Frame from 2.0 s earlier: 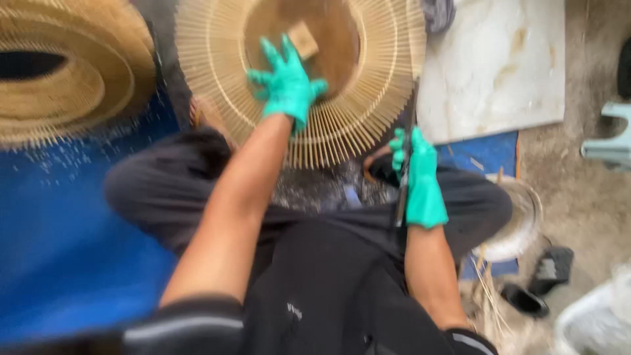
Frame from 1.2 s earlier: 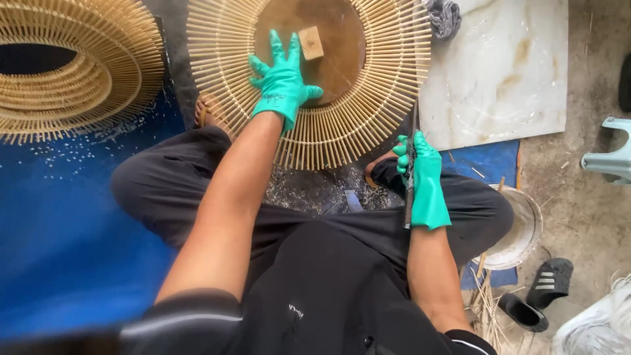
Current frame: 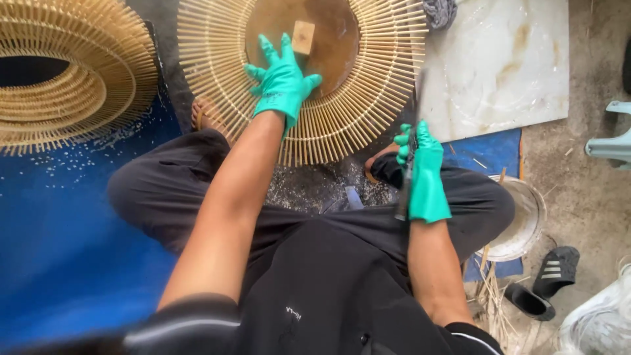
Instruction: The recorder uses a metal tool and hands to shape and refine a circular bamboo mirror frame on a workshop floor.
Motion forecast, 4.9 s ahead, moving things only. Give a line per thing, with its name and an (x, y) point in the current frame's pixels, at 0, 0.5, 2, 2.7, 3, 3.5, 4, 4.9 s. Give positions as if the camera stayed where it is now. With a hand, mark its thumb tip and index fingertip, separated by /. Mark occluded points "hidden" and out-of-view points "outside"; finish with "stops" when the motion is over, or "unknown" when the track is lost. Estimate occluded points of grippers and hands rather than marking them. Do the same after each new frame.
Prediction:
round bamboo sunburst frame: (302, 46) (301, 40) (299, 47) (299, 41) (302, 46) (302, 43) (309, 44) (311, 35)
long dark metal blade tool: (412, 148) (409, 146) (410, 170) (407, 151) (414, 150) (411, 146) (416, 141) (415, 138)
round wooden turntable with center block: (303, 41) (301, 35) (302, 42) (301, 37) (303, 41) (304, 37) (309, 40) (310, 30)
left hand: (320, 83)/(285, 38) (309, 84)/(284, 27) (314, 78)/(278, 25) (319, 79)/(280, 34) (315, 80)/(279, 29) (326, 70)/(277, 26) (321, 76)/(284, 16) (327, 82)/(288, 33)
right hand: (423, 124)/(402, 129) (427, 116)/(405, 121) (417, 147)/(399, 149) (423, 124)/(404, 127) (424, 123)/(404, 128) (426, 117)/(406, 123) stops

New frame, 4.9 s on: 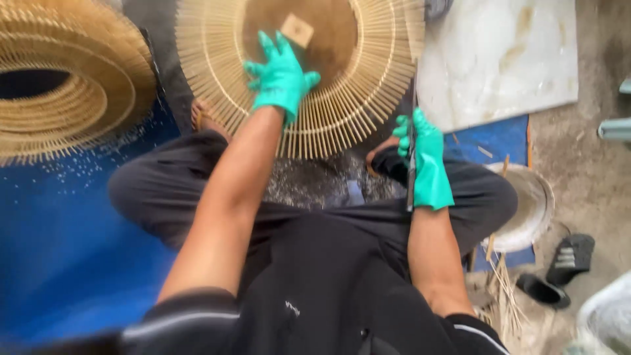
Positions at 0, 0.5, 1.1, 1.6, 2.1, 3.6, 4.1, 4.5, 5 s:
round bamboo sunburst frame: (300, 39) (303, 48) (302, 50) (298, 46) (300, 54) (300, 58) (299, 58) (297, 56) (298, 64)
long dark metal blade tool: (412, 136) (419, 137) (419, 139) (411, 143) (417, 150) stops
round wooden turntable with center block: (299, 35) (302, 44) (301, 46) (299, 42) (301, 50) (302, 54) (299, 54) (297, 53) (299, 61)
left hand: (319, 84)/(277, 39) (313, 83)/(280, 33) (314, 91)/(284, 34) (315, 89)/(282, 36) (316, 90)/(281, 43) (313, 103)/(279, 45) (315, 102)/(273, 46) (318, 94)/(270, 40) (320, 101)/(272, 56)
right hand: (423, 113)/(403, 121) (422, 112)/(403, 119) (424, 115)/(404, 124) (427, 114)/(407, 123) (425, 123)/(404, 132) (423, 124)/(403, 135) (418, 130)/(400, 141) (420, 125)/(400, 136) (420, 124)/(400, 134)

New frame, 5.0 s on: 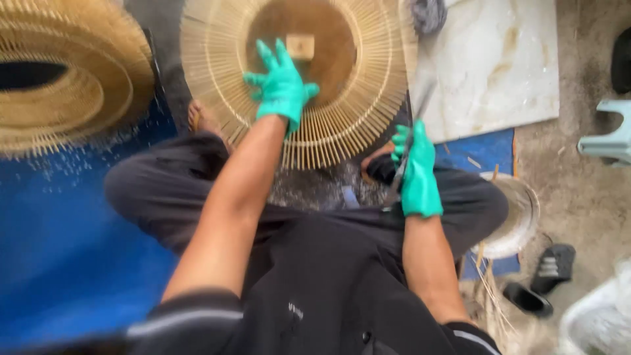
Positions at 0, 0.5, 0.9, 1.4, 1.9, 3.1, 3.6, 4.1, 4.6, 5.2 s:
round bamboo sunburst frame: (300, 53) (296, 49) (293, 48) (298, 51) (295, 44) (288, 44) (283, 46) (288, 52) (283, 44) (303, 56)
long dark metal blade tool: (409, 146) (398, 160) (404, 152) (405, 148) (403, 145) (412, 144) (419, 138) (363, 33) outside (361, 47)
round wooden turntable with center block: (301, 50) (299, 44) (296, 43) (300, 48) (296, 41) (292, 40) (309, 67) stops
left hand: (320, 92)/(274, 43) (323, 81)/(273, 41) (307, 86)/(271, 33) (301, 94)/(275, 34) (292, 90)/(271, 39) (290, 83)/(269, 31) (277, 84)/(251, 44) (216, 106)/(225, 101) (218, 103)/(222, 97) (231, 125)/(240, 115)
right hand: (416, 118)/(396, 128) (406, 132)/(385, 141) (413, 125)/(392, 134) (412, 119)/(393, 128) (411, 118)/(391, 128) (415, 121)/(400, 133) (432, 114)/(413, 114) (334, 30)/(349, 31) (266, 17)/(277, 17) (337, 57)/(360, 62)

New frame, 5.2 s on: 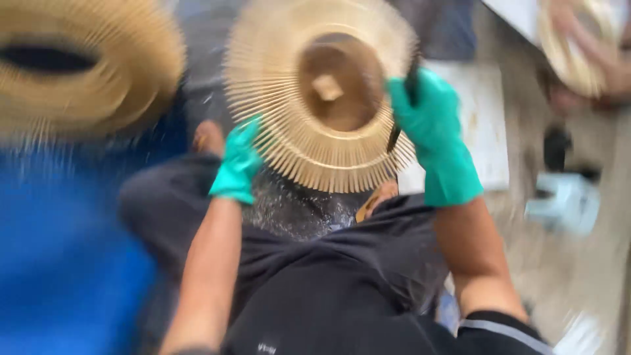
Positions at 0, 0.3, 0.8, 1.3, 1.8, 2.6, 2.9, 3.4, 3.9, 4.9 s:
round bamboo sunburst frame: (330, 89) (376, 110) (468, 140) (474, 147) stops
round bamboo sunburst frame: (49, 59) (49, 59) (49, 59) (49, 59) (49, 59) outside outside (253, 29) (342, 102) (347, 101)
long dark metal blade tool: (412, 79) (458, 122) (527, 128) (521, 114) (451, 118) (404, 89) (417, 103) (460, 133) (433, 158) (448, 144)
left hand: (259, 129)/(268, 123) (325, 135)/(331, 132) (440, 137)/(440, 139) (481, 126)/(478, 112) (143, 13)/outside outside outside (347, 60)/(313, 63) (404, 151)/(388, 135) (392, 89)/(391, 89)
right hand: (391, 83)/(408, 91) (458, 124)/(437, 133) (535, 136)/(504, 138) (512, 124)/(503, 118) (461, 92)/(442, 92) (404, 69)/(393, 73) (420, 81)/(406, 84) (462, 108)/(445, 119) (431, 136)/(425, 139) (439, 134)/(434, 139)

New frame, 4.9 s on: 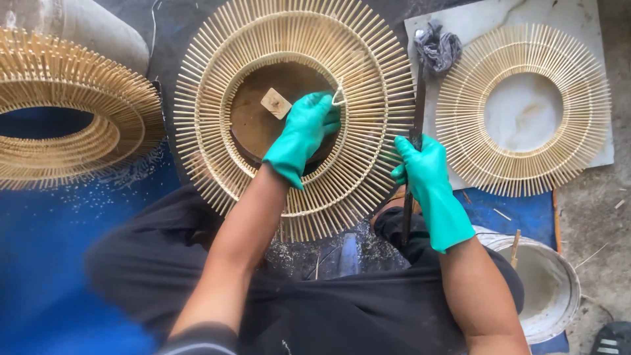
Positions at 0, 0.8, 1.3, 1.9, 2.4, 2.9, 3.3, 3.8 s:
round bamboo sunburst frame: (291, 118) (297, 117) (296, 118) (299, 118) (310, 107) (314, 109) (312, 111) (307, 111)
long dark metal blade tool: (415, 148) (414, 146) (415, 146) (425, 144) (401, 129) (370, 112) (370, 104) (367, 101)
left hand: (328, 97)/(331, 95) (336, 89)/(345, 84) (344, 93)/(351, 94) (354, 86)/(358, 88) (313, 92)/(304, 83) (194, 141)/(183, 134) (205, 129)/(170, 114) (219, 121)/(210, 121)
right hand: (398, 139)/(398, 144) (401, 138)/(403, 141) (400, 138)/(400, 141) (405, 139)/(407, 141) (402, 122)/(406, 126) (390, 108)/(392, 112) (391, 106)/(392, 109) (386, 105)/(391, 108)

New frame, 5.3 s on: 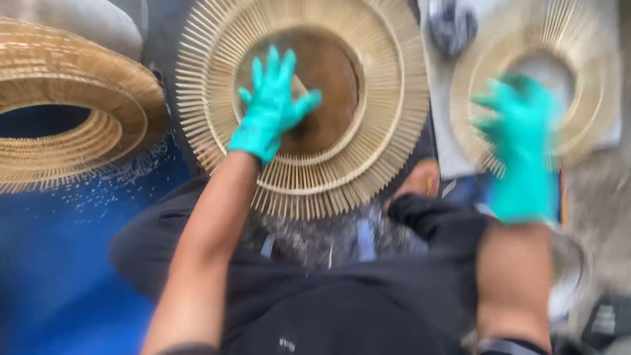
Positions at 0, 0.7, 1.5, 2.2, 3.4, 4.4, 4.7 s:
round bamboo sunburst frame: (301, 94) (302, 98) (304, 101) (302, 109) (303, 115) (304, 93) (296, 90)
long dark metal blade tool: hidden (557, 284) (571, 255) stops
left hand: (318, 102)/(290, 54) (237, 124)/(227, 113) (237, 68)/(239, 49) (287, 42)/(287, 35) (248, 73)/(248, 75) (203, 126)/(196, 125) (245, 111)/(208, 87)
right hand: (495, 87)/(503, 78) (545, 262)/(546, 259) (412, 65)/(424, 65) (310, 47)/(322, 46) (401, 59)/(413, 52) (409, 58)/(421, 65) (364, 34)/(374, 32)

